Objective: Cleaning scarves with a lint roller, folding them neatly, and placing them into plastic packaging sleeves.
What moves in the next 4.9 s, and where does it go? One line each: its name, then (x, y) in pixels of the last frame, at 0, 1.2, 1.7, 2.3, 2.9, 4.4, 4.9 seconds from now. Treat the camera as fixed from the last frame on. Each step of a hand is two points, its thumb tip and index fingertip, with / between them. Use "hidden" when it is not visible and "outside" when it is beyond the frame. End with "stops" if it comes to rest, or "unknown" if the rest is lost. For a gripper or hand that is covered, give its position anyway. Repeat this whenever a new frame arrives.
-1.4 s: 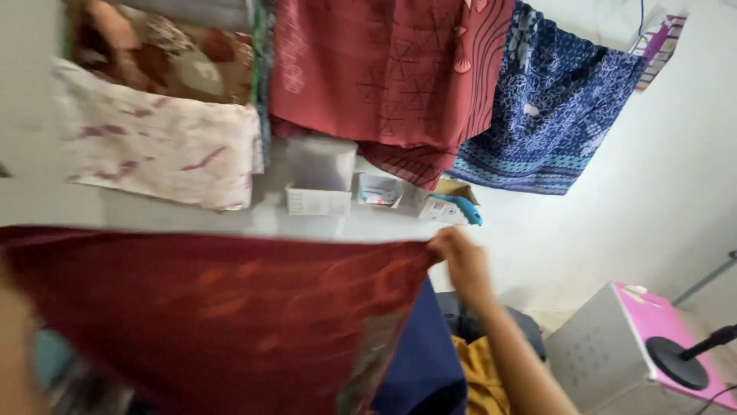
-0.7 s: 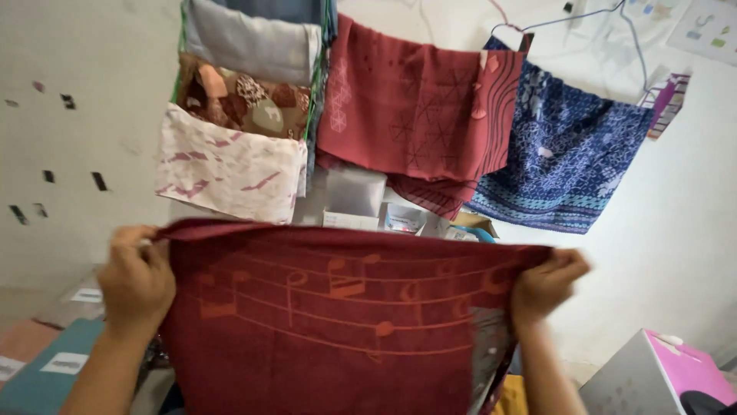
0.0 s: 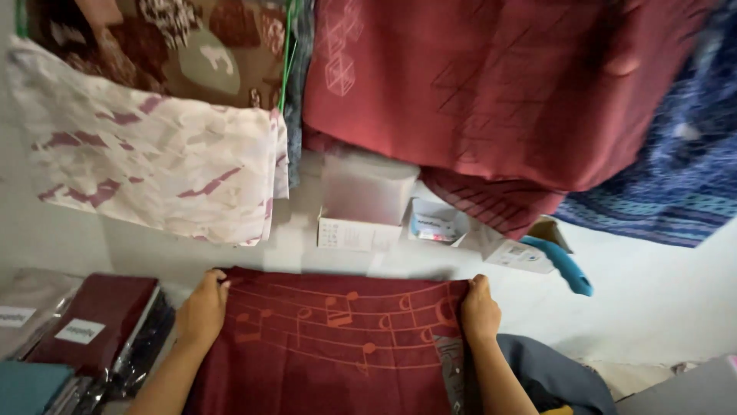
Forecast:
maroon scarf with music notes: (334, 352) (335, 414) outside outside outside (328, 392) (328, 392)
blue-handled lint roller: (548, 251) (548, 251) (548, 251) (548, 251) (548, 251) (548, 228) outside
right hand: (470, 284)/(474, 288) outside outside outside outside (568, 248)/(572, 236) outside/(384, 407)

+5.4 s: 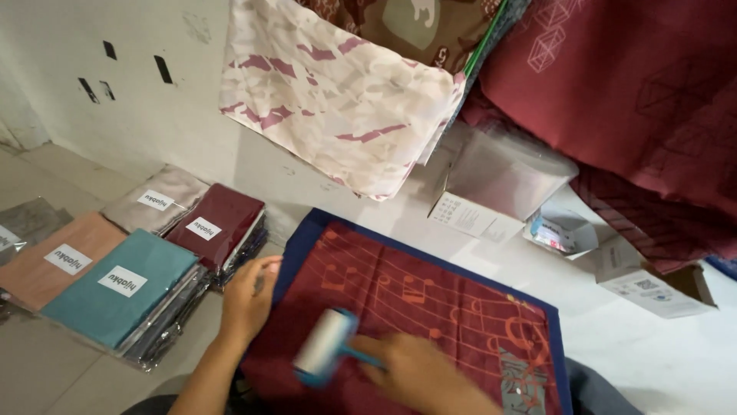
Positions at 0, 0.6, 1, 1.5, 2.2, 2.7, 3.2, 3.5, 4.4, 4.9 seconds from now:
blue-handled lint roller: (340, 349) (354, 243) (419, 365) (413, 259) (463, 281) outside (511, 308) outside outside (389, 360)
left hand: (275, 270)/(278, 262) (311, 297)/(301, 270) (309, 298)/(298, 269) (311, 300)/(299, 274) (309, 302)/(299, 275) (310, 304)/(300, 278) (307, 301)/(296, 277) (308, 303)/(296, 278) (308, 301)/(297, 275) (319, 314)/(315, 287)
right hand: (369, 372)/(349, 346) (366, 270)/(368, 246) (439, 362)/(425, 348) (419, 277)/(428, 263) (476, 296)/(483, 282) outside/(526, 406) (529, 329)/(531, 313) outside outside/(592, 409) (435, 386)/(412, 356)

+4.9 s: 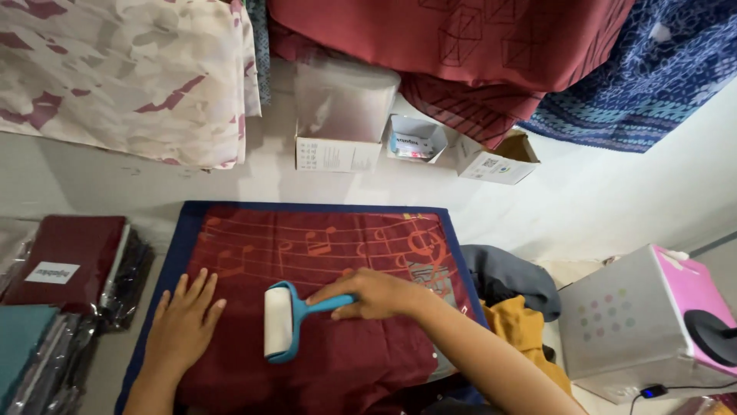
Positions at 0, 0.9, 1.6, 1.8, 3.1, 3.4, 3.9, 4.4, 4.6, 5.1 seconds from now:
maroon scarf with music notes: (322, 305) (322, 305) (322, 305) (322, 305) (324, 333) (327, 330) (313, 296) (321, 270) (320, 270) (321, 277)
blue-handled lint roller: (299, 314) (510, 205) (533, 164) stops
left hand: (224, 302)/(211, 278) (219, 305)/(205, 278) (191, 304)/(183, 290) (168, 348)/(163, 373) (126, 379)/(144, 381) (84, 306)/(96, 301) (148, 241)/(143, 245) (195, 196)/(183, 197) (205, 205)/(194, 206) (168, 245)/(153, 268)
right hand: (344, 317)/(314, 302) (553, 244)/(546, 218) (586, 228)/(561, 219) (517, 338)/(513, 344) (509, 362)/(507, 369) (528, 280)/(516, 286) (469, 237)/(462, 244) (444, 211)/(447, 216) (438, 213)/(443, 219) (466, 233)/(466, 243)

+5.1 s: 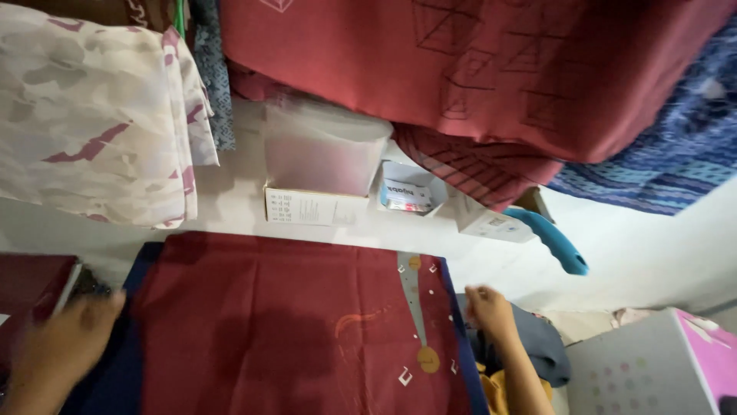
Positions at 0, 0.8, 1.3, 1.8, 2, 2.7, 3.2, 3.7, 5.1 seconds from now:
maroon scarf with music notes: (299, 334) (307, 357) (282, 386) (282, 361) stops
blue-handled lint roller: (544, 228) (544, 228) (544, 228) (558, 200) (545, 233) (386, 400) (100, 398) (304, 393) (317, 317)
left hand: (116, 301)/(99, 324) (123, 394)/(129, 403) outside/(74, 401) (142, 394)/(120, 357) (147, 390)/(125, 353) (95, 387)/(87, 356) (24, 395)/(36, 363) (156, 386)/(144, 350) (154, 384)/(135, 348)
right hand: (468, 291)/(467, 301) (448, 366)/(460, 373) (500, 330)/(502, 334) (560, 222)/(637, 215) (569, 223)/(653, 200) (453, 414)/(413, 368) (168, 411)/(126, 384) (334, 401)/(317, 372) (331, 333)/(335, 312)

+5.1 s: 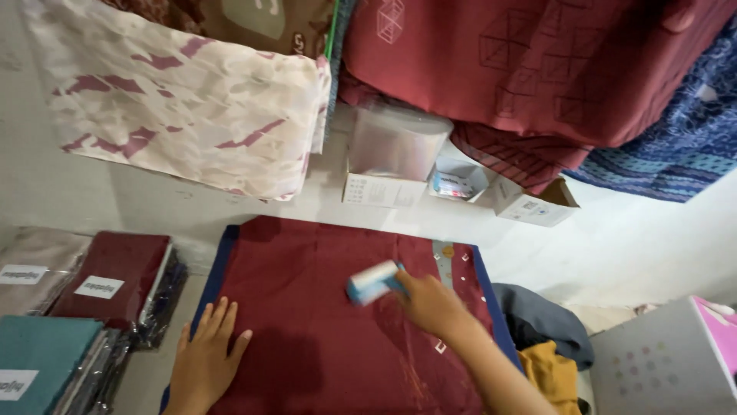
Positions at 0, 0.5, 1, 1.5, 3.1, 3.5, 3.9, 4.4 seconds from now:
maroon scarf with music notes: (346, 323) (346, 323) (346, 323) (346, 323) (346, 323) (343, 348) (346, 345) (348, 339)
blue-handled lint roller: (383, 282) (436, 297) (463, 337) (457, 263) (568, 218) stops
left hand: (249, 335)/(231, 308) (248, 337)/(230, 309) (245, 338)/(227, 308) (242, 335)/(224, 310) outside/(125, 409) outside outside outside
right hand: (398, 294)/(398, 279) (456, 303)/(458, 292) (487, 344)/(483, 330) (473, 279)/(477, 267) (546, 414)/outside outside outside (491, 407)/outside

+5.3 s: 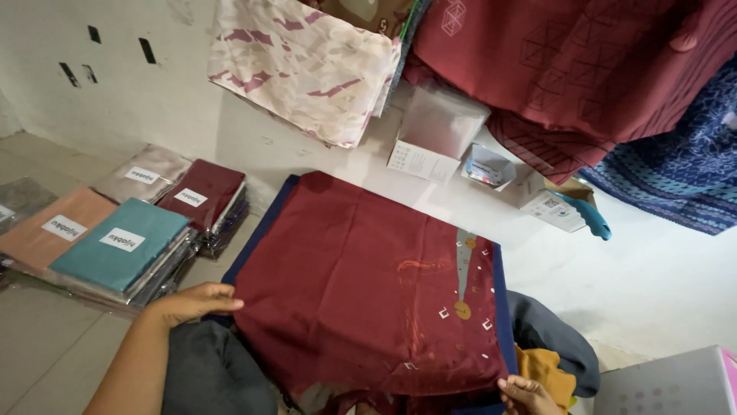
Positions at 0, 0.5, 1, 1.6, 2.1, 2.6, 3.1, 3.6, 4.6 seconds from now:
maroon scarf with music notes: (368, 294) (365, 290) (365, 294) (376, 273) (370, 266) (369, 260) (367, 278) (364, 277) (363, 283)
left hand: (238, 303)/(234, 310) (227, 316)/(222, 313) (218, 286)/(224, 279) (281, 156)/(281, 158) (298, 180)/(292, 182) (306, 199)/(303, 184) (293, 238)/(283, 213) (259, 261)/(245, 268) (252, 265)/(241, 259)
right hand: (503, 379)/(506, 393) (496, 393)/(506, 405) (531, 394)/(523, 397) (540, 245)/(530, 246) (492, 250)/(494, 253) (483, 253)/(490, 246) (474, 296)/(493, 277) (484, 351)/(495, 360) (567, 319)/(566, 302)

